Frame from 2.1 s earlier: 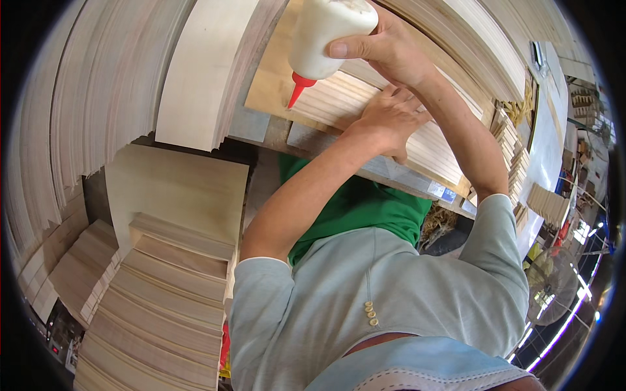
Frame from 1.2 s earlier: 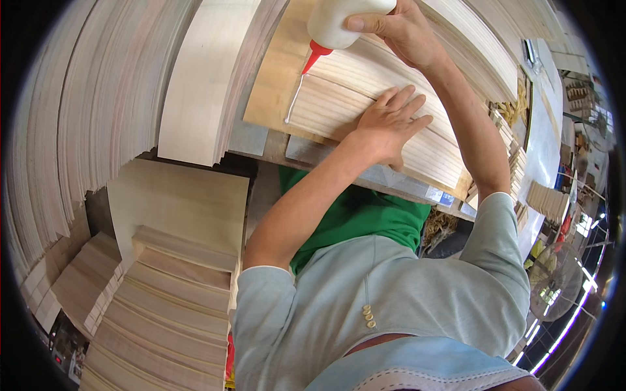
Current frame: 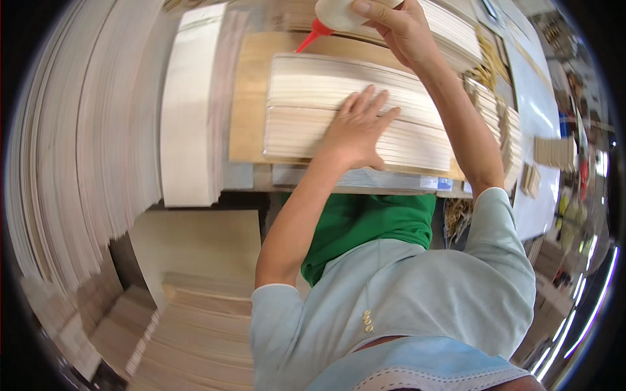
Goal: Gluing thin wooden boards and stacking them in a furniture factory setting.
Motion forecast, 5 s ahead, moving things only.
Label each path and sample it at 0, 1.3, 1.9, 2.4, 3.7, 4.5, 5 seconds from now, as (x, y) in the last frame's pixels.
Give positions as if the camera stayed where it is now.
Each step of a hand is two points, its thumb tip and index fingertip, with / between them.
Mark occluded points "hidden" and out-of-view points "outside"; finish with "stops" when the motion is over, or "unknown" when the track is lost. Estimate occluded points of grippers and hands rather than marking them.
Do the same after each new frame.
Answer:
white glue bottle with red nozzle: (339, 13) (460, 82) (473, 86) stops
long thin pale plywood strip: (191, 103) (191, 103) (191, 103) (191, 103) (187, 81) (183, 70) (391, 139)
left hand: (378, 164)/(397, 109) (362, 164)/(382, 106) (365, 164)/(382, 105) (246, 98)/(210, 66) (201, 109)/(161, 90) (184, 103)/(150, 90) (308, 185)/(316, 122)
right hand: (356, 6)/outside (460, 75)/(461, 74) (454, 77)/(455, 62) (451, 174)/(445, 173) (419, 208)/(415, 202) (424, 210)/(421, 204) (475, 154)/(476, 123)

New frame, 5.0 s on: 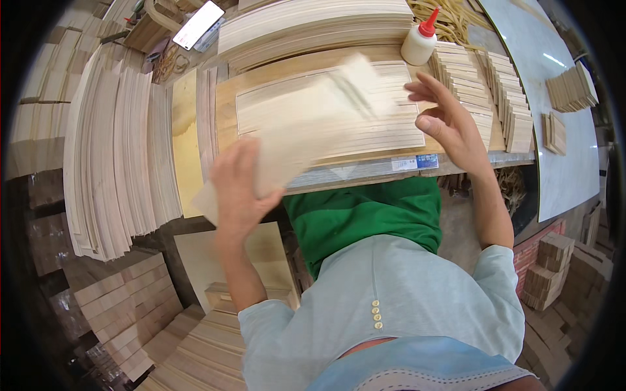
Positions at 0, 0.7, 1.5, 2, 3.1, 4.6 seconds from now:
long thin pale plywood strip: (293, 132) (324, 87) (325, 100) (326, 100) (338, 105) (338, 103)
small rectangular wooden end piece: (482, 129) (482, 129) (482, 129) (482, 129) (477, 134) (433, 112)
left hand: (272, 187)/(248, 138) (219, 128)/(200, 105) (231, 125)/(229, 110) (235, 124)/(234, 111) (312, 108)/(316, 97) (316, 108)/(319, 97)
right hand: (418, 115)/(417, 81) (422, 82)/(417, 62) (416, 92)/(414, 80) (420, 93)/(418, 79) (468, 146)/(497, 135) (428, 126)/(437, 112)

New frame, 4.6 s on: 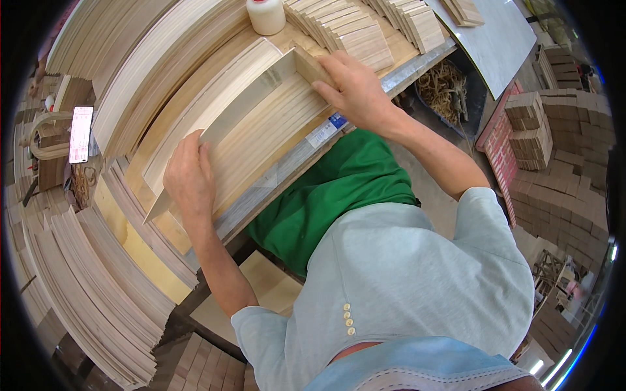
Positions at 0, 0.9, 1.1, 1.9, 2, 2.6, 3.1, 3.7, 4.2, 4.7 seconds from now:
small rectangular wooden end piece: (312, 69) (314, 74) (314, 74) (314, 74) (314, 76) (301, 87) (296, 85) stops
small rectangular wooden end piece: (368, 48) (363, 52) (366, 51) (154, 270) (160, 264) (166, 231) stops
long wood-grain board: (210, 100) (210, 100) (210, 100) (210, 100) (210, 100) (210, 100) (210, 100) (210, 105) (208, 101) (150, 106)
left hand: (204, 145)/(199, 134) (225, 150)/(201, 123) (253, 152)/(230, 127) (170, 268)/(164, 265) (170, 265)/(166, 263) (174, 235)/(170, 235) (158, 238)/(135, 231) (193, 144)/(175, 118) (190, 141)/(174, 119) (120, 146)/(112, 129)
right hand: (319, 85)/(319, 66) (372, 59)/(387, 33) (383, 53)/(386, 40) (322, 63)/(311, 40) (320, 61)/(308, 39) (317, 67)/(302, 48) (325, 58)/(312, 39) (386, 54)/(379, 33) (393, 60)/(385, 40) (395, 55)/(381, 37)

